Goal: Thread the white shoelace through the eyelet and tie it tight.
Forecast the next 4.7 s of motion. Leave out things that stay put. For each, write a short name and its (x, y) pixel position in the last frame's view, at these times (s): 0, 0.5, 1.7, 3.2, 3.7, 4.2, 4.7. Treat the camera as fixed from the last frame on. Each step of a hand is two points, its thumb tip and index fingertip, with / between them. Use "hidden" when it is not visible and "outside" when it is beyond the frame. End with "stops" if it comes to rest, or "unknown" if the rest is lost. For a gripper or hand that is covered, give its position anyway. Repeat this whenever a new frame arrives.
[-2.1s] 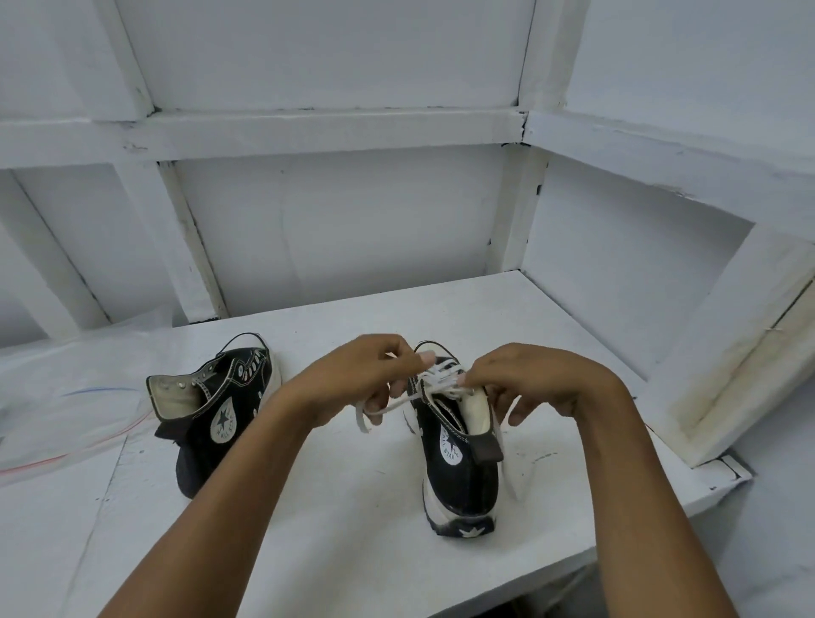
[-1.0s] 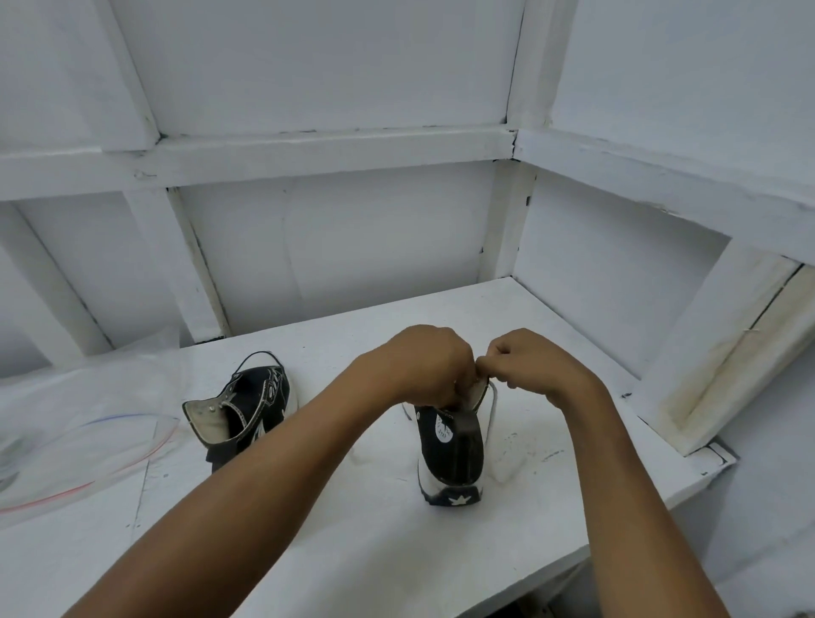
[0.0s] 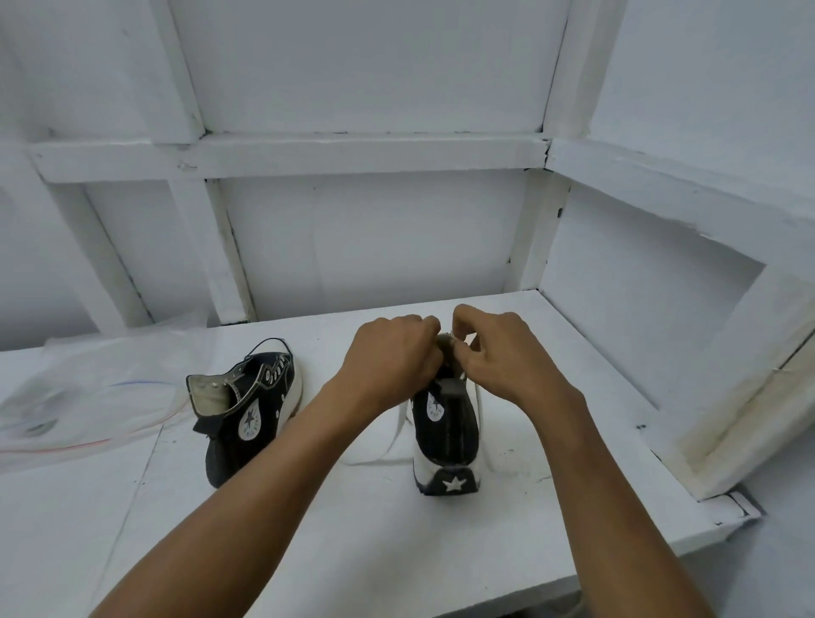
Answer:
black high-top sneaker: (444, 427) (437, 405) (431, 409) stops
white shoelace: (400, 427) (402, 404) (433, 331) (457, 262) (459, 266) (451, 242) (431, 329)
left hand: (432, 337)/(417, 341) (401, 346)/(414, 337) (409, 253)/(424, 256) (428, 259)/(436, 258) (440, 257)/(451, 247) (428, 232)/(432, 226) (378, 272)/(383, 260)
right hand: (453, 339)/(461, 341) (460, 312)/(463, 313) (473, 249)/(464, 263) (454, 234)/(456, 265) (447, 242)/(443, 254) (474, 241)/(480, 229) (499, 297)/(490, 280)

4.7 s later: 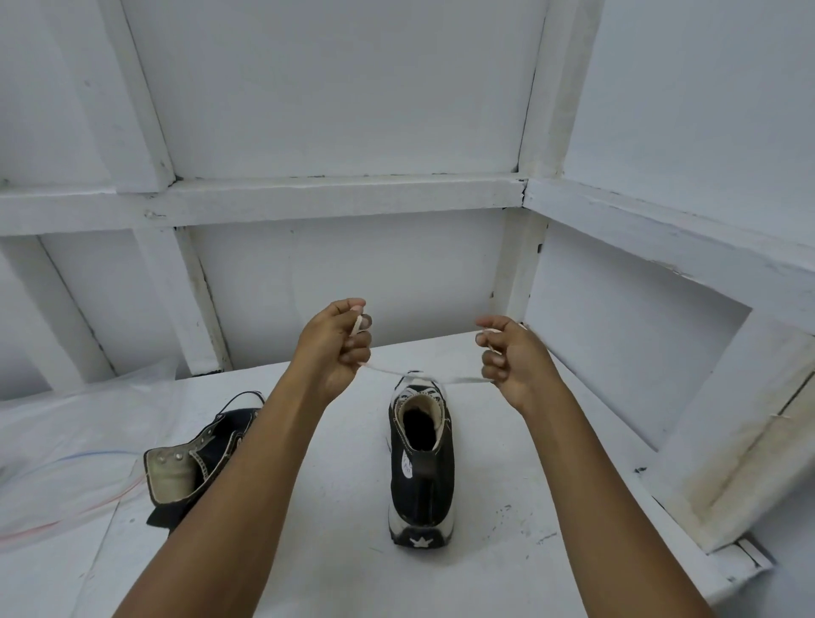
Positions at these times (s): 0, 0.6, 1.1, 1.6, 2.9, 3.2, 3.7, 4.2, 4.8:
black high-top sneaker: (420, 468) (420, 468) (420, 468) (420, 468) (420, 468) (420, 468) (420, 468) (420, 468) (435, 439)
white shoelace: (418, 378) (416, 395) (417, 386) (418, 383) (427, 382) (426, 385) (422, 383) (418, 396) (411, 399)
left hand: (360, 320)/(364, 308) (380, 399)/(376, 404) (393, 347)/(399, 363) (408, 365)/(401, 360) (419, 368)/(409, 367) (407, 372)/(405, 375) (410, 377)/(403, 375) (410, 406)/(397, 407) (196, 367)/(197, 366)
right hand: (487, 342)/(476, 324) (455, 401)/(456, 410) (441, 344)/(437, 361) (422, 372)/(425, 361) (420, 367)/(412, 380) (415, 368)/(402, 383) (418, 366)/(409, 381) (416, 370)/(424, 391) (252, 357)/(256, 372)

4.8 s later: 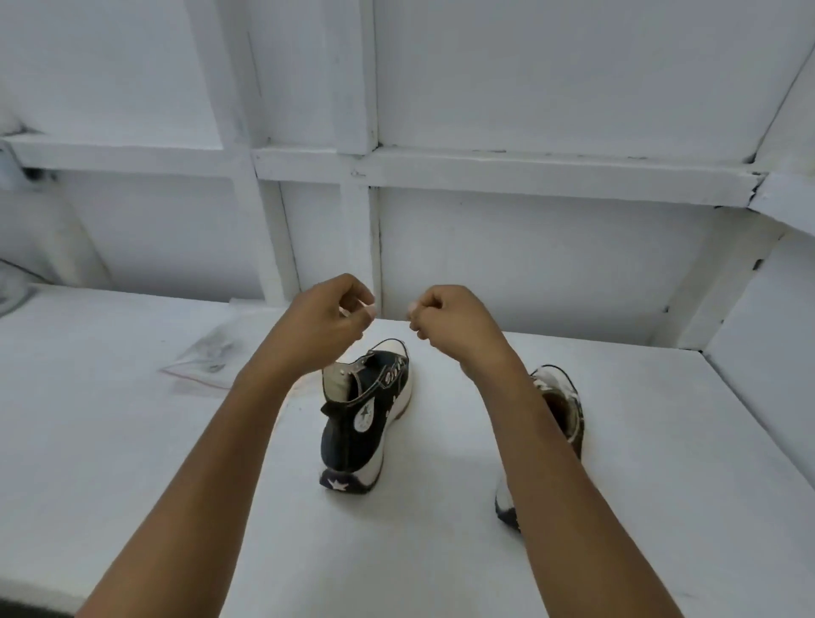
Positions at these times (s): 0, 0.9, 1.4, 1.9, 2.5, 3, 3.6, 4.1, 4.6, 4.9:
black high-top sneaker: (364, 415) (364, 415) (364, 415) (364, 415) (364, 415) (364, 415) (360, 422) (389, 462) stops
white shoelace: (214, 353) (214, 353) (216, 365) (270, 304) (308, 321) (320, 372) (326, 390) (325, 392) (328, 397) (330, 398)
clear plastic zip bag: (229, 349) (249, 341) (260, 339) (253, 346) stops
left hand: (373, 303)/(373, 302) (189, 354)/(187, 354) (202, 353)/(214, 341) (263, 325)/(273, 301) (267, 252)/(274, 273) (277, 275)/(277, 286) (374, 366)/(358, 371) (376, 371)/(380, 375) (369, 385)/(377, 369) (375, 387)/(383, 372)
right hand: (414, 306)/(414, 321) (235, 377)/(243, 360) (216, 369)/(223, 367) (285, 288)/(282, 295) (372, 299)/(366, 302) (375, 310)/(378, 314) (418, 368)/(410, 368) (422, 391)/(430, 389) (396, 390)/(395, 385) (394, 392)/(394, 389)

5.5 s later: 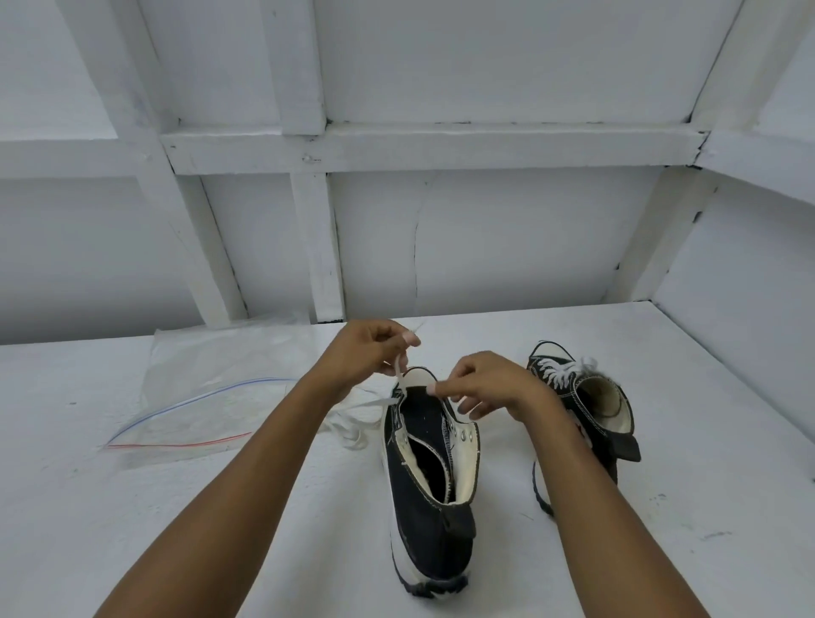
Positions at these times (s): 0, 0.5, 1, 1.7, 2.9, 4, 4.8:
white shoelace: (357, 420) (359, 428) (362, 425) (362, 397) (408, 232) (403, 44) outside
left hand: (414, 335)/(415, 347) (425, 393)/(426, 396) (436, 386)/(421, 386) (345, 399)/(338, 398) (401, 24)/(372, 59) outside outside
right hand: (428, 388)/(448, 390) (452, 401)/(451, 400) (460, 375)/(456, 367) (460, 340)/(469, 354) (469, 32)/(470, 53) outside outside

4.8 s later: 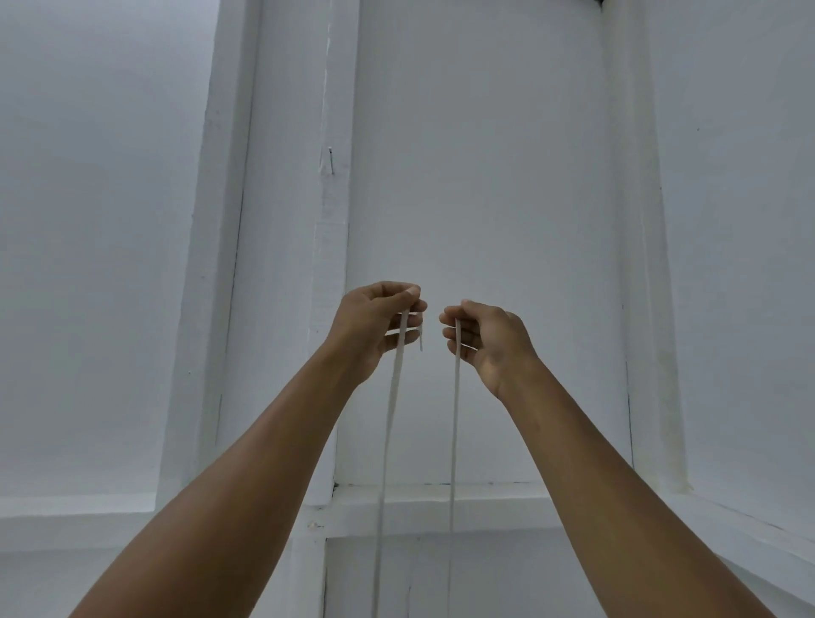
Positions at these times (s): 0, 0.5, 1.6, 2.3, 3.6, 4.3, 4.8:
white shoelace: (390, 440) (397, 421) (398, 401) (388, 463) outside outside outside
left hand: (416, 292)/(419, 296) (411, 278)/(409, 267) (408, 231)/(413, 241) (405, 312)/(410, 324) outside outside outside
right hand: (461, 306)/(446, 317) (453, 268)/(448, 275) (445, 259)/(439, 260) (448, 320)/(439, 324) outside outside outside

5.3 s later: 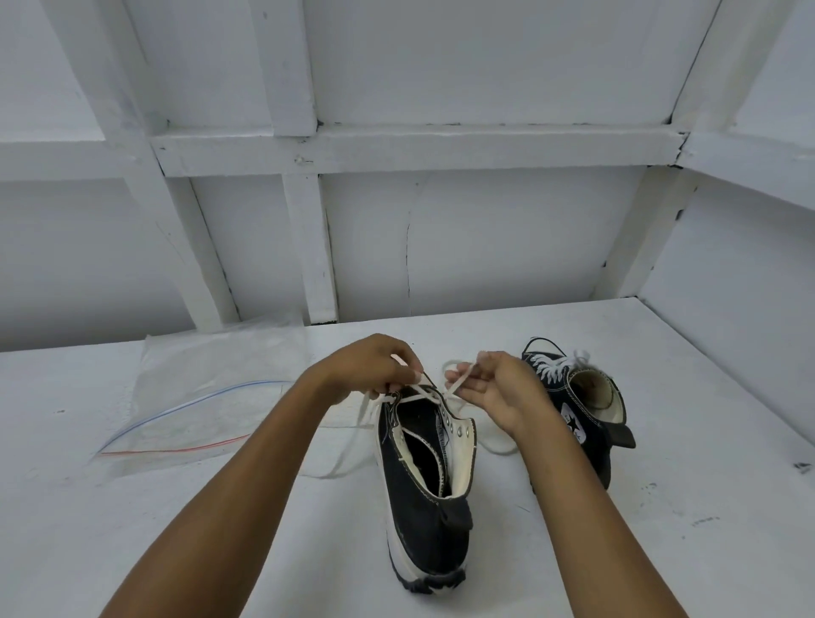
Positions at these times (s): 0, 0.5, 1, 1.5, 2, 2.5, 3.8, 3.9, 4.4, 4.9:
white shoelace: (430, 395) (425, 392) (426, 387) (439, 394) (460, 402) (476, 404) (484, 449) (488, 453) (487, 461) (483, 460)
left hand: (416, 378)/(416, 379) (367, 361)/(368, 350) (381, 328)/(383, 345) (417, 369)/(416, 372) (399, 345)/(402, 357) (403, 355)/(404, 365) (405, 391)/(384, 409) (402, 393)/(387, 413) (392, 398)/(389, 415) (383, 401)/(384, 417)
right hand: (475, 365)/(472, 360) (468, 345)/(466, 359) (454, 363)/(456, 383) (447, 396)/(461, 413) (456, 380)/(458, 399) (459, 369)/(450, 387) (451, 383)/(446, 387) (438, 375)/(439, 374) (412, 404)/(399, 402) (407, 404)/(402, 396)

